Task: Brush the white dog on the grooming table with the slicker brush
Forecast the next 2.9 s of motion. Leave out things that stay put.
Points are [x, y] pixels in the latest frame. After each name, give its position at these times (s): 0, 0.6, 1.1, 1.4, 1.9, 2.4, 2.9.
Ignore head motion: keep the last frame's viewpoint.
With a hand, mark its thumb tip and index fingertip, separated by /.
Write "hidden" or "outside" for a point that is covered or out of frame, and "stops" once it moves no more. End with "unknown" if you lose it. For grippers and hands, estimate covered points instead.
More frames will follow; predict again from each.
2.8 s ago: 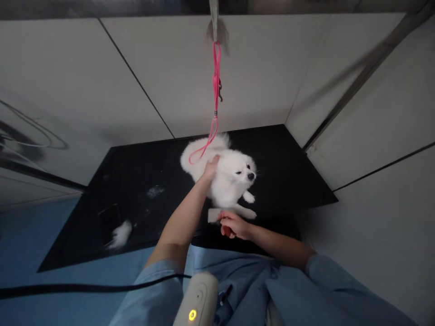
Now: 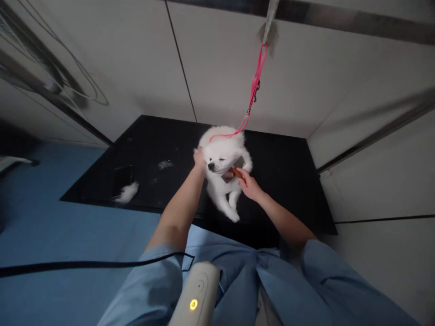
slicker brush with orange handle: [235, 171] [240, 206] [248, 211] [232, 183] [235, 183] [213, 185] [231, 182]
fluffy white dog: [224, 163] [227, 164] [227, 158] [220, 160] [210, 161] [209, 159] [215, 159]
left hand: [202, 149]/[206, 151] [229, 189]/[229, 189] [247, 187]/[241, 196] [218, 207]/[208, 226] [187, 208]/[186, 228] [160, 201]/[154, 219] [151, 194]/[138, 207]
right hand: [240, 187]/[236, 174] [242, 211]/[239, 205] [251, 218]/[248, 214] [241, 188]/[237, 186] [236, 187]/[234, 184] [224, 188]/[222, 186] [230, 190]/[228, 190]

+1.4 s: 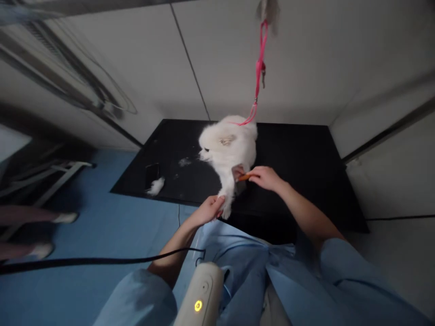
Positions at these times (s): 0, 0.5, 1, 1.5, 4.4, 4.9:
slicker brush with orange handle: [243, 175] [245, 174] [225, 177] [243, 174] [242, 152] [253, 166]
fluffy white dog: [228, 151] [219, 153] [216, 150] [220, 149] hidden hidden
left hand: [228, 196]/[220, 214] [200, 197]/[200, 214] [176, 189]/[172, 205] [166, 182]/[156, 192] unknown
right hand: [252, 180]/[248, 177] [247, 178]/[244, 175] [236, 180]/[234, 177] [242, 182]/[240, 182] [238, 161]/[238, 162] [253, 177]/[255, 171]

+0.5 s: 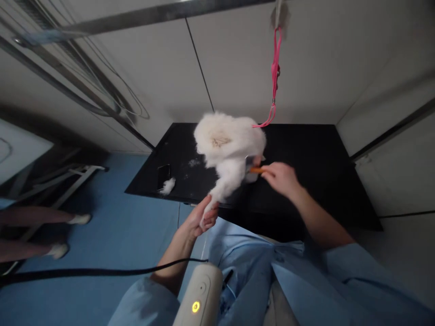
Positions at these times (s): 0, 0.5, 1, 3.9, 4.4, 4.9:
slicker brush with orange handle: [254, 169] [234, 174] [251, 171] [249, 151] [260, 163] [257, 154]
fluffy white dog: [230, 149] [228, 146] [234, 143] hidden hidden [219, 84]
left hand: [213, 191]/[213, 208] [191, 183]/[188, 197] [185, 173]/[177, 182] unknown
right hand: [256, 173]/[253, 171] [244, 176]/[242, 174] [250, 179]/[248, 179] [245, 159]/[245, 160] [260, 174]/[262, 168] unknown

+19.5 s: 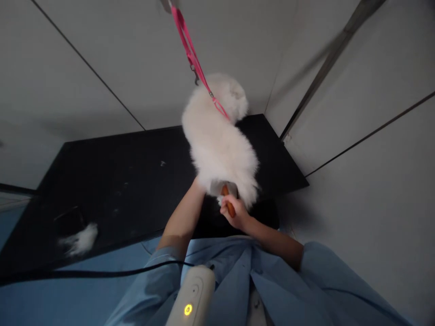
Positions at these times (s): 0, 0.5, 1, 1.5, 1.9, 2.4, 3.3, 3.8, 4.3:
slicker brush with orange handle: [226, 193] [221, 216] [237, 202] [221, 200] [209, 191] [188, 211] [190, 177] [206, 134] [206, 134]
fluffy white dog: hidden hidden [218, 139] [228, 141] stops
tuft of white fur: hidden hidden [230, 200] [203, 203] [146, 212] hidden hidden hidden hidden
right hand: [218, 211]/[220, 208] [217, 220]/[219, 217] [254, 195]/[239, 202] [215, 219]/[212, 213] [191, 222]/[188, 217] [151, 247]/[153, 241] outside/[29, 178] unknown

